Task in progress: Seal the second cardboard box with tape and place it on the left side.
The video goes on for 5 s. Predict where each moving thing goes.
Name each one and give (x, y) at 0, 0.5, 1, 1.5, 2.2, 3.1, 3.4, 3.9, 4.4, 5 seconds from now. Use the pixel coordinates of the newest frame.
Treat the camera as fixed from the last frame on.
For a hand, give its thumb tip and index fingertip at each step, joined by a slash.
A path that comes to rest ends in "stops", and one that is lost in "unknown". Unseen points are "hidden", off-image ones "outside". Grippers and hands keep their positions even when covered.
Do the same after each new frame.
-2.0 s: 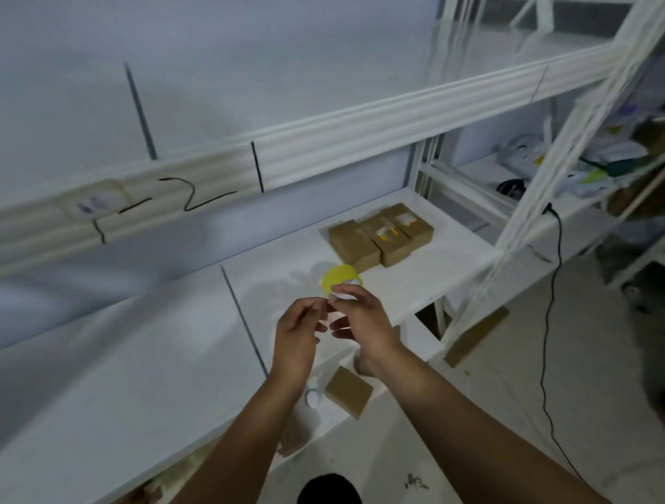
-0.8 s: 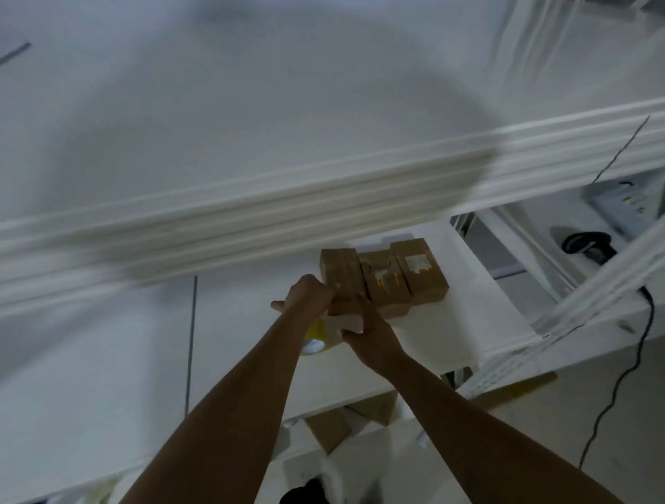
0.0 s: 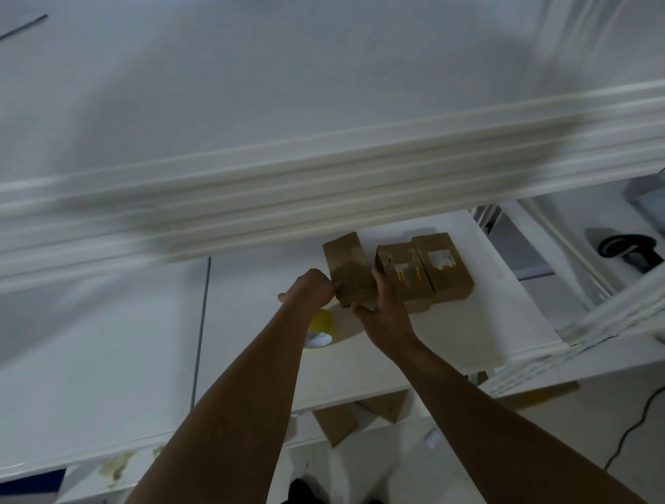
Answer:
small brown cardboard box: (349, 269) (343, 259) (343, 326) (352, 356) (358, 342) (356, 348) stops
yellow tape roll: (319, 328) (319, 328) (319, 328) (319, 328) (307, 327) (284, 317) (283, 314) (324, 287) (410, 320) (406, 326)
left hand: (338, 282)/(322, 293) (333, 262)/(319, 261) (327, 320)/(328, 312) (338, 349)/(343, 341) (303, 332)/(293, 313) (269, 328)/(275, 320) (256, 327)/(265, 329) (275, 314)/(294, 298) (343, 333)/(343, 330) (337, 320)/(330, 321)
right hand: (356, 304)/(369, 269) (350, 277)/(362, 279) (345, 320)/(355, 304) (350, 342)/(363, 335) (353, 323)/(377, 323) (280, 332)/(276, 301) (291, 327)/(275, 299) (342, 299)/(329, 272) (405, 291)/(432, 310) (381, 316)/(406, 316)

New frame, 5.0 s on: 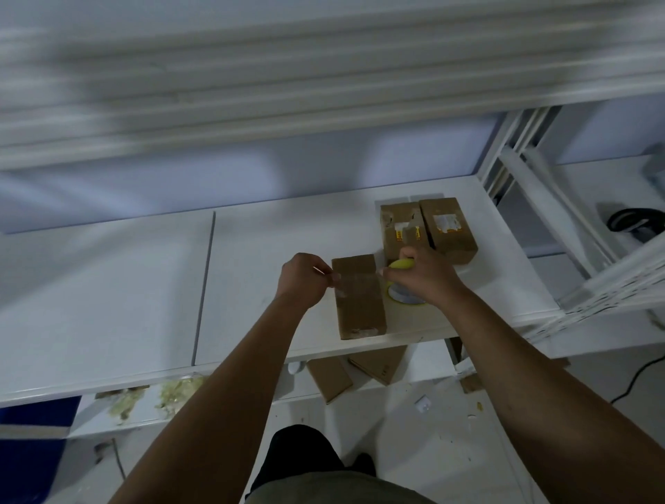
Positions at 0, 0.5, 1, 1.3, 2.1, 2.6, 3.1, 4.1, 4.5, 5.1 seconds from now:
small brown cardboard box: (359, 296) (359, 296) (359, 296) (358, 296) (332, 275) (229, 288) (195, 292) (219, 290) stops
yellow tape roll: (405, 283) (399, 284) (396, 282) (398, 287) (380, 280) (283, 273) (241, 268) (257, 267) (264, 267) (264, 267)
left hand: (338, 275)/(331, 275) (333, 282)/(322, 262) (334, 279)/(323, 290) (324, 284)/(332, 293) (304, 255)/(317, 269) (209, 253)/(248, 270) (201, 269)/(223, 290) (211, 272)/(213, 282) stops
right hand: (382, 272)/(407, 273) (381, 277)/(401, 285) (373, 275)/(395, 280) (378, 276)/(397, 285) (359, 267)/(382, 282) (257, 263)/(293, 275) (247, 254)/(275, 268) (280, 280)/(289, 257) (264, 318)/(268, 308) (276, 314)/(274, 304)

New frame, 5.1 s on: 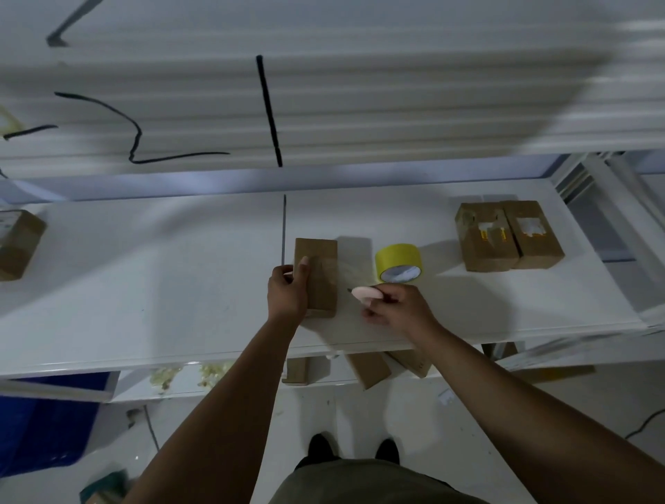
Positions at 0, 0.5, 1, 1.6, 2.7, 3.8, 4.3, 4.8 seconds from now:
small brown cardboard box: (316, 277) (315, 277) (313, 276) (313, 278) (273, 265) (328, 264) (339, 272) (340, 278)
small pink box cutter: (367, 295) (357, 281) (352, 274) (369, 303) hidden hidden hidden hidden
left hand: (302, 258)/(292, 267) (302, 257)/(292, 266) (302, 257)/(293, 267) (298, 259)/(290, 265) (255, 243)/(251, 249) (288, 254)/(313, 249) (297, 258)/(325, 267) (326, 259)/(335, 247)
right hand: (366, 304)/(363, 295) (351, 281)/(357, 275) (349, 269)/(361, 274) (363, 300)/(379, 303) (359, 297)/(355, 275) (367, 229)/(359, 252) (378, 258)/(372, 241) (342, 254)/(357, 231)

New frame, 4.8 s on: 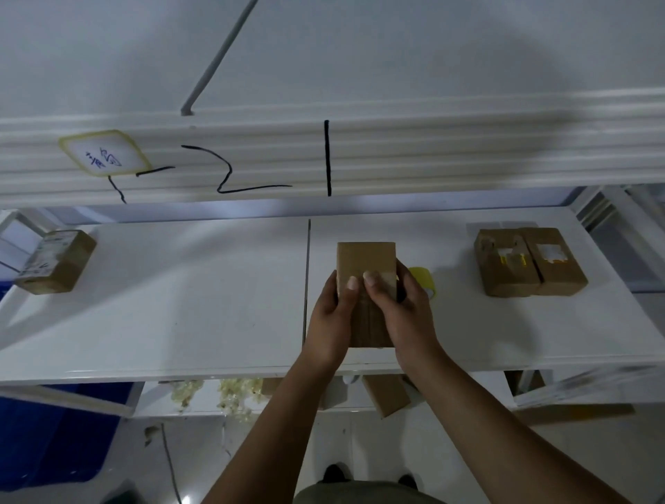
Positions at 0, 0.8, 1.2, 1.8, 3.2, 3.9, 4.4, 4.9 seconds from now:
small brown cardboard box: (368, 293) (347, 298) stops
yellow tape roll: (423, 282) (423, 282) (415, 280) (425, 281) (462, 258) (480, 251) (506, 233) (473, 244)
small pink box cutter: hidden (386, 320) (386, 320) (386, 320) (397, 289) (420, 283) (419, 284) hidden
left hand: (351, 278)/(359, 268) (332, 293)/(323, 289) (350, 282)/(344, 257) (387, 286)/(386, 294) (425, 331)/(411, 294) (428, 319)/(418, 281) (430, 320)/(423, 286) (418, 258)/(446, 270)
right hand: (366, 274)/(379, 253) (407, 265)/(406, 262) (408, 280)/(411, 271) (409, 296)/(415, 282) (448, 272)/(457, 266) (462, 263)/(472, 259) (488, 241)/(493, 236) (473, 259)/(482, 259)

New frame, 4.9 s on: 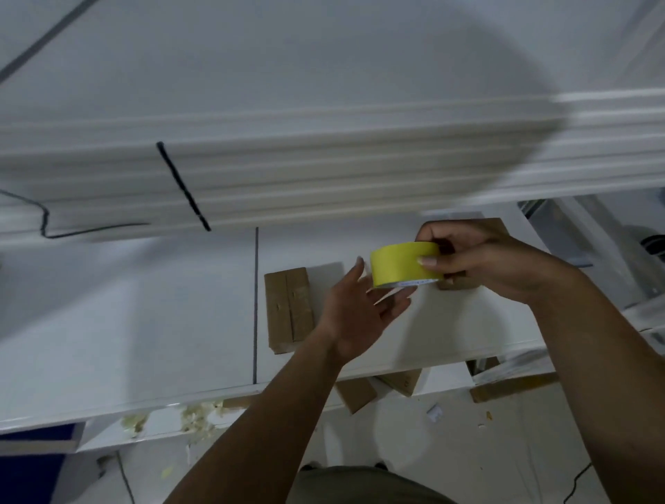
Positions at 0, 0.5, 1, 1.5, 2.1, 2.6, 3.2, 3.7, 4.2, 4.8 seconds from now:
small brown cardboard box: (290, 309) (290, 309) (290, 309) (297, 306) (286, 292) (302, 315) (304, 320) (308, 319) (305, 324) (287, 327)
yellow tape roll: (405, 264) (369, 301) (345, 293) (336, 295) (346, 281) (359, 314) (338, 312) (386, 316) (362, 328) (387, 327)
left hand: (368, 262)/(397, 272) (305, 322)/(312, 317) (246, 298)/(246, 300) (258, 299)/(260, 303) (256, 293)/(280, 294) (278, 291)/(316, 305) (284, 295)/(301, 312) (274, 302)/(298, 295) (332, 319)/(325, 306) (265, 303)/(307, 307)
right hand: (418, 264)/(427, 264) (387, 302)/(388, 300) (323, 283)/(352, 285) (318, 286)/(332, 288) (345, 262)/(367, 280) (336, 303)/(362, 315) (362, 321)/(353, 323) (366, 310)/(383, 321) (348, 304)/(341, 314) (360, 306)/(392, 327)

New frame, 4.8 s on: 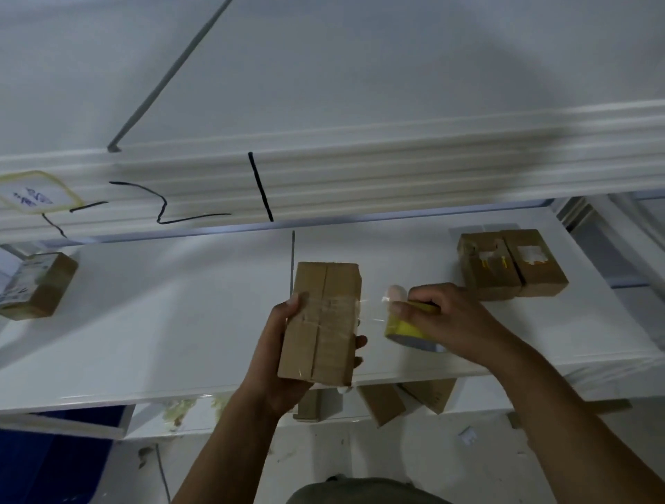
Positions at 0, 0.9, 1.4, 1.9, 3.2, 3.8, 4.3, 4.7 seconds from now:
small brown cardboard box: (320, 323) (307, 330) (327, 289) stops
yellow tape roll: (415, 326) (392, 330) (441, 284) hidden (411, 271) stops
small pink box cutter: (396, 296) (396, 296) (396, 296) (396, 296) (394, 296) (400, 295) (386, 294) (368, 273)
left hand: (301, 299)/(338, 306) (305, 310)/(315, 323) (331, 268)/(317, 279) (321, 268)/(320, 281) (327, 270)/(325, 287) stops
right hand: (388, 305)/(420, 326) (398, 314)/(408, 323) (399, 278)/(427, 271) (393, 280)/(400, 257) (393, 301)/(403, 300) (403, 301)/(417, 308) (388, 293)/(384, 297) (367, 271)/(373, 279)

